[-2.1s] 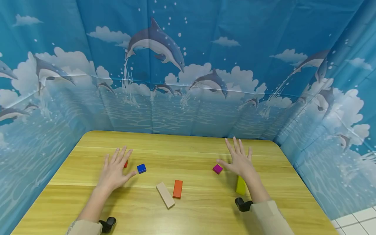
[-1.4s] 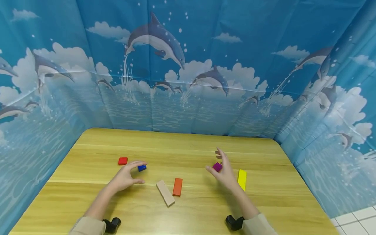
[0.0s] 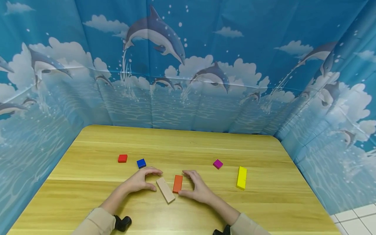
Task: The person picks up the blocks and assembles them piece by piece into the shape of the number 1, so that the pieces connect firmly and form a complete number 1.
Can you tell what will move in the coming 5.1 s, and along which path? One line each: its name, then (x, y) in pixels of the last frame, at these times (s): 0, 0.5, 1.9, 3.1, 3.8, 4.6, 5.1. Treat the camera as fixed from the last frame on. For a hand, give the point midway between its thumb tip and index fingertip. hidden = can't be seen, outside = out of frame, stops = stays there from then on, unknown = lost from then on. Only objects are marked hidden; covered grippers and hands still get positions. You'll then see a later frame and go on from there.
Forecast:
long natural wood block: (165, 190) (165, 190) (169, 195) (182, 201) stops
left hand: (166, 181) (168, 182) (170, 189) (181, 201) stops

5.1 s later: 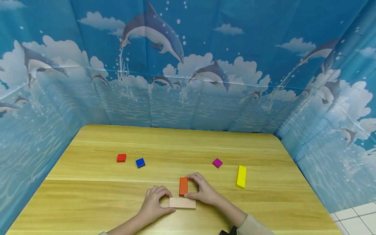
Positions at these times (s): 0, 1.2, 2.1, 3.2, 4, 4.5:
right hand: (190, 186) (191, 185) (191, 186) (236, 163) (255, 173) (252, 174)

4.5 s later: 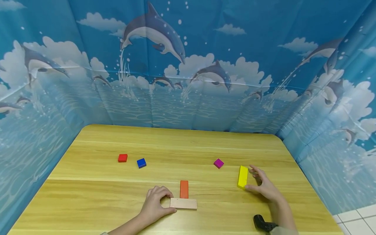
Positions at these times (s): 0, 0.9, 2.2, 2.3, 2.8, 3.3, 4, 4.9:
long yellow block: (243, 177) (243, 175) (239, 170) (237, 169) (224, 160) (211, 158) (192, 165) (185, 168)
right hand: (253, 175) (251, 175) (248, 171) (246, 170) (233, 161) (219, 159) (200, 164) (192, 167)

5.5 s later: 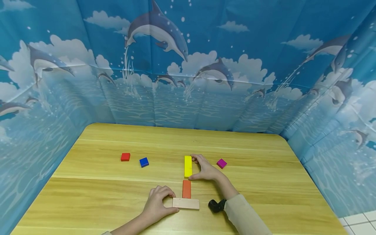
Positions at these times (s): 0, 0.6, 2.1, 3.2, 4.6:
right hand: (195, 166) (195, 165) (195, 163) (225, 157) (228, 163)

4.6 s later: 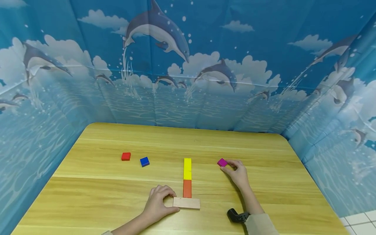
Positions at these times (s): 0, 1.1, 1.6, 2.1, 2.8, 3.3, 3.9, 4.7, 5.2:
small magenta square block: (223, 163) (218, 154) (205, 149) (194, 152) (190, 154) stops
right hand: (229, 165) (225, 155) (212, 150) (200, 152) (197, 152) stops

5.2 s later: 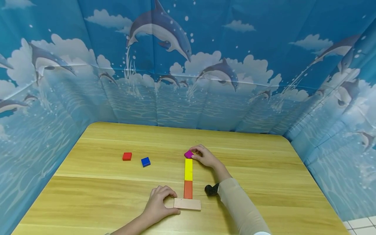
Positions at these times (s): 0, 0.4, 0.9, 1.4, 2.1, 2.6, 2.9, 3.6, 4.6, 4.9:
small red square block: (127, 157) (127, 157) (127, 157) (127, 157) (127, 157) (127, 157) (128, 154) (127, 153) (142, 149) (152, 149)
left hand: (185, 205) (178, 193) (152, 168) (134, 155) (132, 152) (132, 153) (132, 153) (131, 154) (147, 150) (157, 150)

